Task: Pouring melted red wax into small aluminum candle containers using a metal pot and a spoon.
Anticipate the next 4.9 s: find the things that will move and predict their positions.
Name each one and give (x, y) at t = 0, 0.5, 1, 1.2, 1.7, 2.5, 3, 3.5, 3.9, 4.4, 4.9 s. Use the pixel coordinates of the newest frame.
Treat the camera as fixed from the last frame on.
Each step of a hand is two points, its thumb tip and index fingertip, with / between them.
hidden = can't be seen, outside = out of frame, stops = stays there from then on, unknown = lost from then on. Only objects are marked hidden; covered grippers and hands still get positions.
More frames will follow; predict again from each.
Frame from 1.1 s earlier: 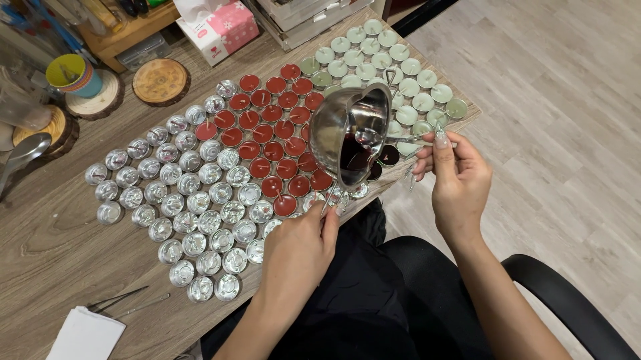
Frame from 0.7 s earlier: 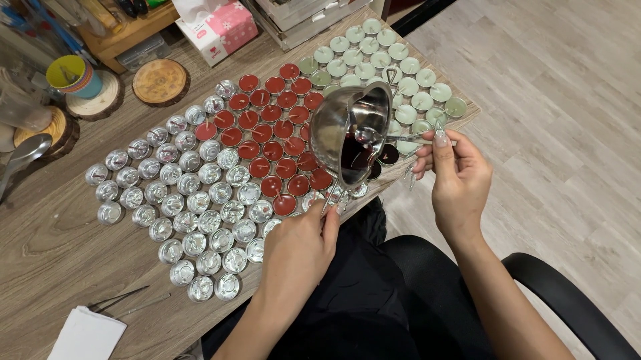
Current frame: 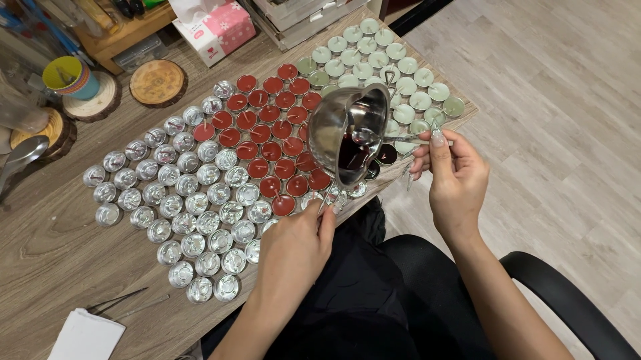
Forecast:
steel melting pot: (348, 133) (347, 134) (343, 134) (336, 133) (318, 153) (335, 152) (338, 150) stops
metal spoon: (399, 139) (398, 139) (398, 139) (398, 141) (388, 147) stops
left hand: (332, 209)/(320, 215) (333, 210)/(321, 218) (329, 211)/(320, 218) (323, 210)/(319, 216) (307, 231)/(304, 238) (318, 227)/(307, 229) (321, 227)/(307, 228) (322, 227)/(307, 229) (320, 227)/(306, 229) stops
right hand: (437, 136)/(420, 135) (436, 136)/(421, 133) (437, 136)/(421, 134) (437, 138)/(422, 136) (428, 143)/(411, 141) (425, 147)/(409, 144) stops

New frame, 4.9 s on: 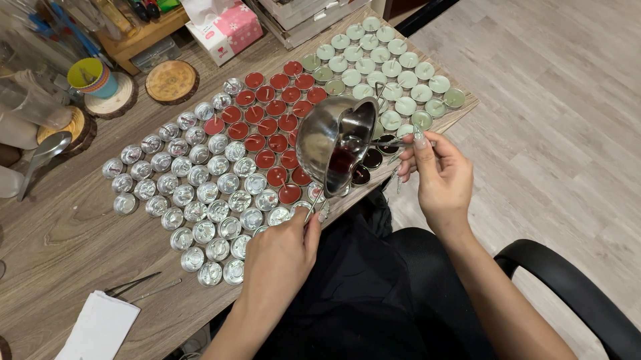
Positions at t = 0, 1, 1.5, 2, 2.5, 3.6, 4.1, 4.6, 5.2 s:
steel melting pot: (337, 143) (338, 142) (339, 142) (341, 141) (347, 141) (331, 140) (316, 137) (320, 139) (345, 140)
metal spoon: (387, 144) (387, 142) (388, 142) (390, 142) (394, 142) (393, 145) (393, 144) (403, 140) (398, 145)
left hand: (318, 217)/(305, 218) (320, 218)/(305, 218) (320, 218)/(305, 215) (320, 219)/(305, 220) (321, 218)/(305, 222) (310, 214)/(300, 218) (301, 213)/(293, 217) (302, 215)/(295, 219) (315, 217)/(299, 226)
right hand: (420, 140)/(405, 138) (421, 139)/(407, 137) (421, 138)/(407, 137) (422, 138)/(408, 137) (424, 139)/(410, 138) (427, 143)/(412, 141) (430, 141)/(414, 139) (443, 138)/(426, 135) (434, 145)/(419, 141)

